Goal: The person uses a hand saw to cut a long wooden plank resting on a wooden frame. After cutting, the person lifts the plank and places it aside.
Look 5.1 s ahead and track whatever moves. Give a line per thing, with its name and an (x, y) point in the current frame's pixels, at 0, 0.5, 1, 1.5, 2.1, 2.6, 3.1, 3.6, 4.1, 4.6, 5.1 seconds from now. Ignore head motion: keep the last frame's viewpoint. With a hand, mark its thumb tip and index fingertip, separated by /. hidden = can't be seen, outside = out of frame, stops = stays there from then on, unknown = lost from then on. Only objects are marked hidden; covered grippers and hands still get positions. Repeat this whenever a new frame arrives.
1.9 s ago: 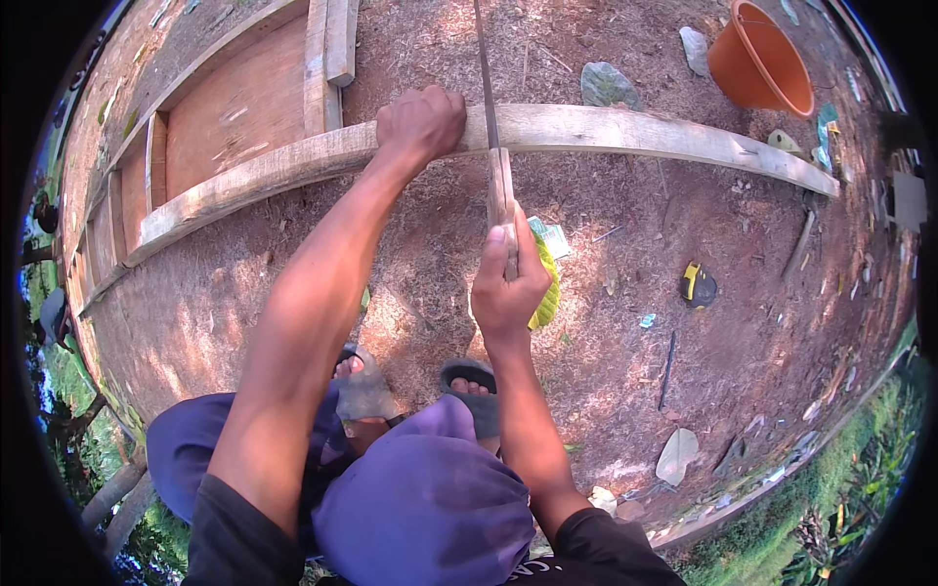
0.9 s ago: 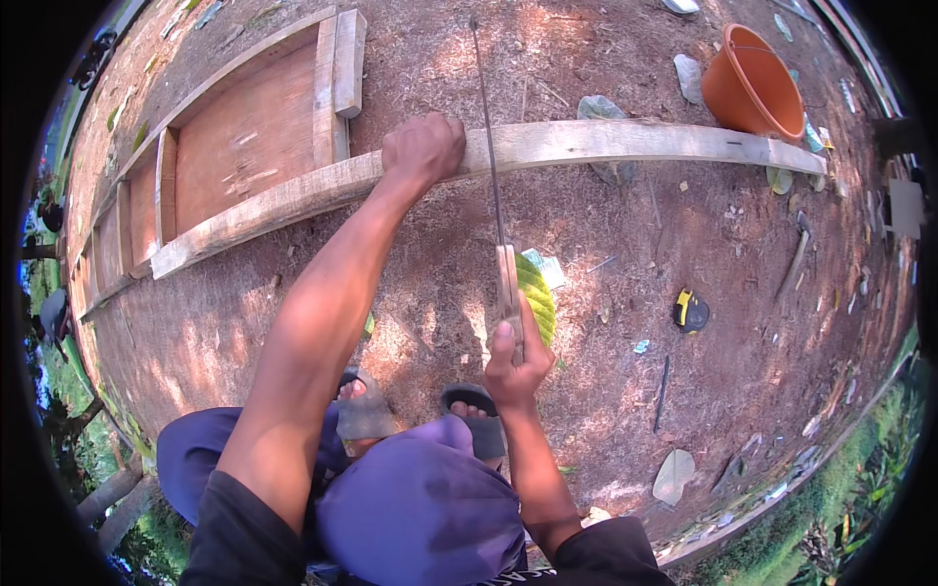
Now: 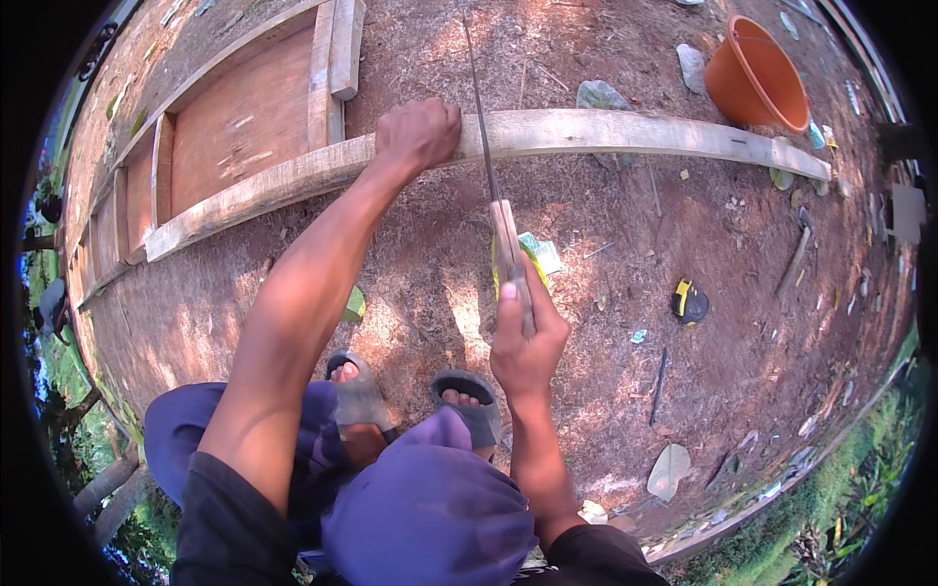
hand saw with wooden handle: (491, 188) (493, 173) (491, 172) (493, 170) (479, 168) (518, 306) (510, 271) (513, 274) (502, 239) (492, 164) (489, 147)
right hand: (507, 281)/(523, 249) (502, 270)/(519, 239) (502, 271)/(519, 238) (499, 267)/(518, 237) (489, 265)/(506, 234) (536, 443)/(548, 409) (527, 395)/(546, 353) (528, 393)/(537, 360) (512, 356)/(524, 324) (498, 265)/(512, 237) (494, 245)/(509, 218)

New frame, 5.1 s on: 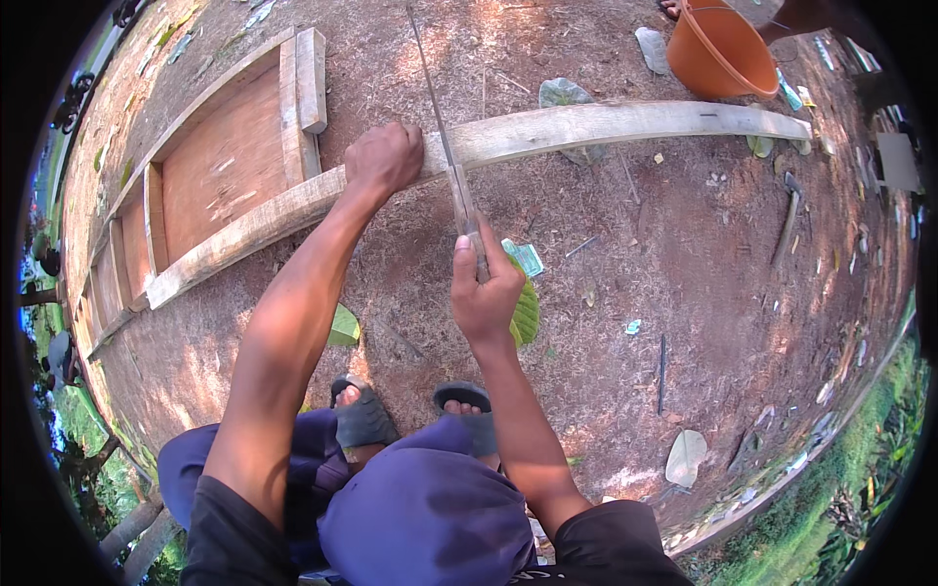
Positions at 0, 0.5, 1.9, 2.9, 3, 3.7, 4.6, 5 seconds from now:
hand saw with wooden handle: (451, 164) (456, 199) (467, 220) (484, 276) (476, 265) (469, 229) (467, 247) (465, 229)
right hand: (469, 258)/(482, 229) (477, 289)/(489, 257) (480, 315)/(493, 285) (503, 362)/(514, 327) (498, 351)/(509, 317) (493, 339)/(507, 306) (497, 359)/(505, 327) (489, 331)/(503, 299)

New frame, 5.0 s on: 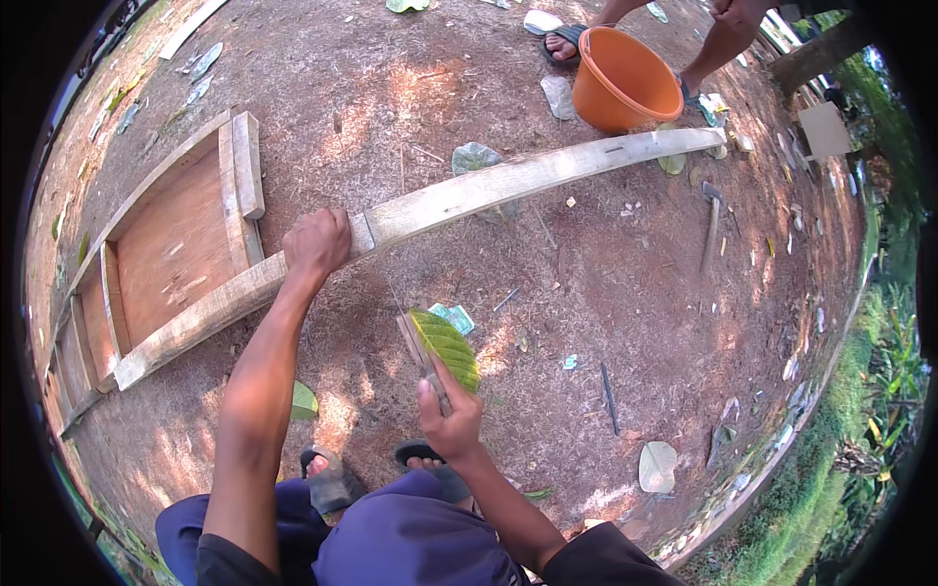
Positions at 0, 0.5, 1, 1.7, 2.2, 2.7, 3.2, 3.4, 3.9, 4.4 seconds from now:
hand saw with wooden handle: (396, 300) (408, 324) (418, 335) (387, 247) (384, 257) (400, 304) (413, 337) (398, 292) (388, 267) (379, 253)
right hand: (430, 390)/(438, 359) (442, 410)/(447, 379) (454, 421)/(457, 388) (420, 351)/(427, 323) (415, 356)/(425, 327) (432, 391)/(440, 360) (448, 421)/(454, 388) (425, 374)/(434, 341) (417, 363)/(427, 330) (406, 347)/(418, 311)

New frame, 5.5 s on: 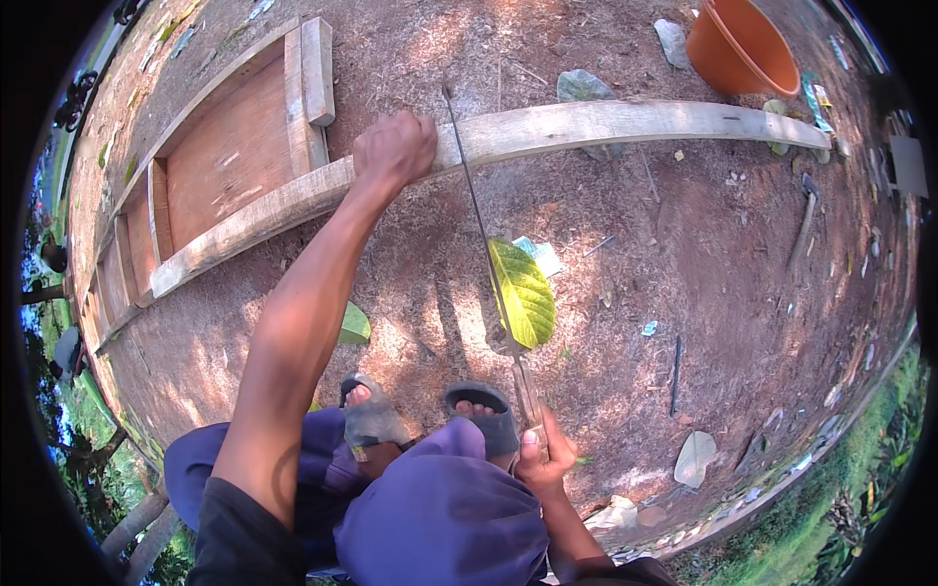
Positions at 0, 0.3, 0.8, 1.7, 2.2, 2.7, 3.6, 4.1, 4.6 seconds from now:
hand saw with wooden handle: (498, 300) (473, 185) (481, 210) (247, 262) (277, 259) (284, 287) (238, 242) (233, 235) (186, 277)
long wooden plank: (456, 142) (457, 143) (471, 142) (292, 186) (293, 192) (287, 193) (273, 184) (272, 165) (246, 176)
left hand: (420, 120)/(409, 152) (420, 119)/(411, 145) (431, 117)/(424, 145) (258, 174)/(262, 197) (266, 177)/(264, 209) (253, 174)/(257, 203) (242, 175)/(242, 190) (242, 151)/(239, 175) (221, 175)/(229, 179)
right hand: (523, 411)/(537, 374) (496, 293)/(511, 260) (505, 306)/(518, 270) (272, 358)/(285, 319) (287, 358)/(308, 320) (290, 377)/(307, 346) (257, 318)/(270, 288) (248, 308)/(263, 278) (186, 318)/(201, 288)

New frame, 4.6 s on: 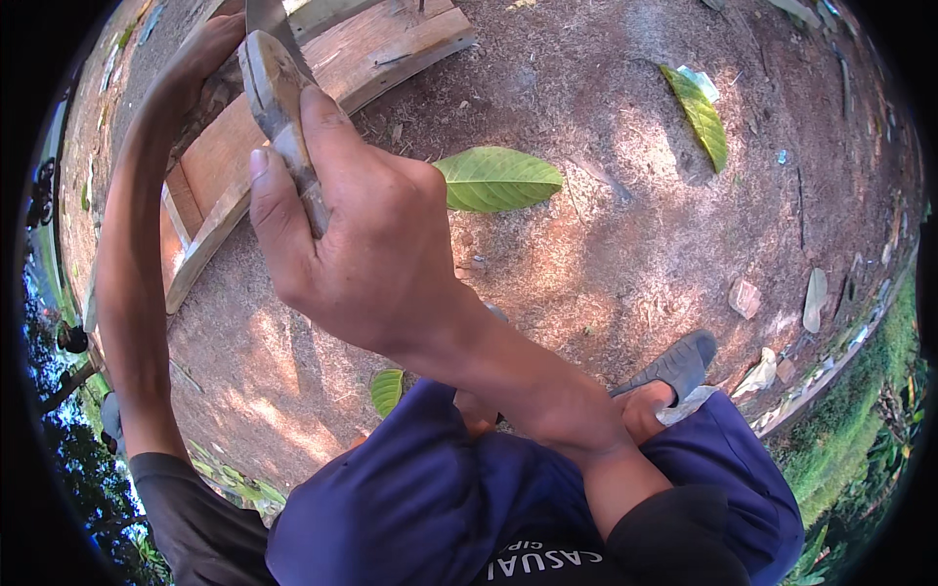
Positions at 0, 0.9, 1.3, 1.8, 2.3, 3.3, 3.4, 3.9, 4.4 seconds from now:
hand saw with wooden handle: (273, 66) (269, 139) (294, 147) (290, 180) (291, 156) (293, 122) (321, 207) (321, 191) (284, 119)
long wooden plank: (311, 15) (284, 104) (298, 86) (292, 95) (291, 95) (300, 88) (288, 102) (293, 96) (295, 85)
left hand: (273, 15)/(275, 34) (244, 96)/(241, 116) (250, 88)/(258, 120) (253, 93)/(255, 118) (247, 93)/(251, 118) (253, 88)/(257, 122) (251, 97)/(255, 131) (251, 94)/(256, 126) (248, 88)/(254, 118)
right hand: (265, 162)/(299, 94) (316, 225)/(328, 179) (353, 248)/(358, 202) (333, 269)/(351, 218) (322, 249)/(342, 204) (339, 223)/(353, 180) (361, 284)/(369, 236) (356, 269)/(366, 223) (330, 216)/(346, 169)

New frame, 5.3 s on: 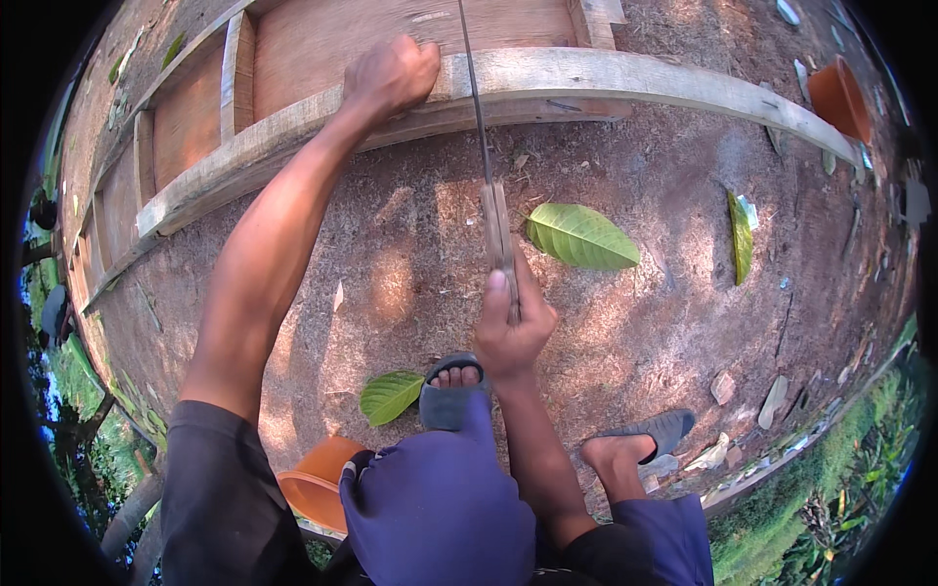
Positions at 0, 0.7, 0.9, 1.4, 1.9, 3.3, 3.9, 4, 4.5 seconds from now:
hand saw with wooden handle: (488, 173) (484, 107) (486, 220) (506, 230) (508, 309) (499, 300) (490, 247) (487, 187) (498, 199)
right hand: (496, 274)/(515, 233) (496, 223)/(506, 192) (507, 324)/(518, 285) (520, 355)/(530, 309) (516, 442)/(532, 397) (511, 409)/(522, 366) (504, 347)/(514, 305) (503, 293)/(514, 255) (517, 317)/(526, 278)

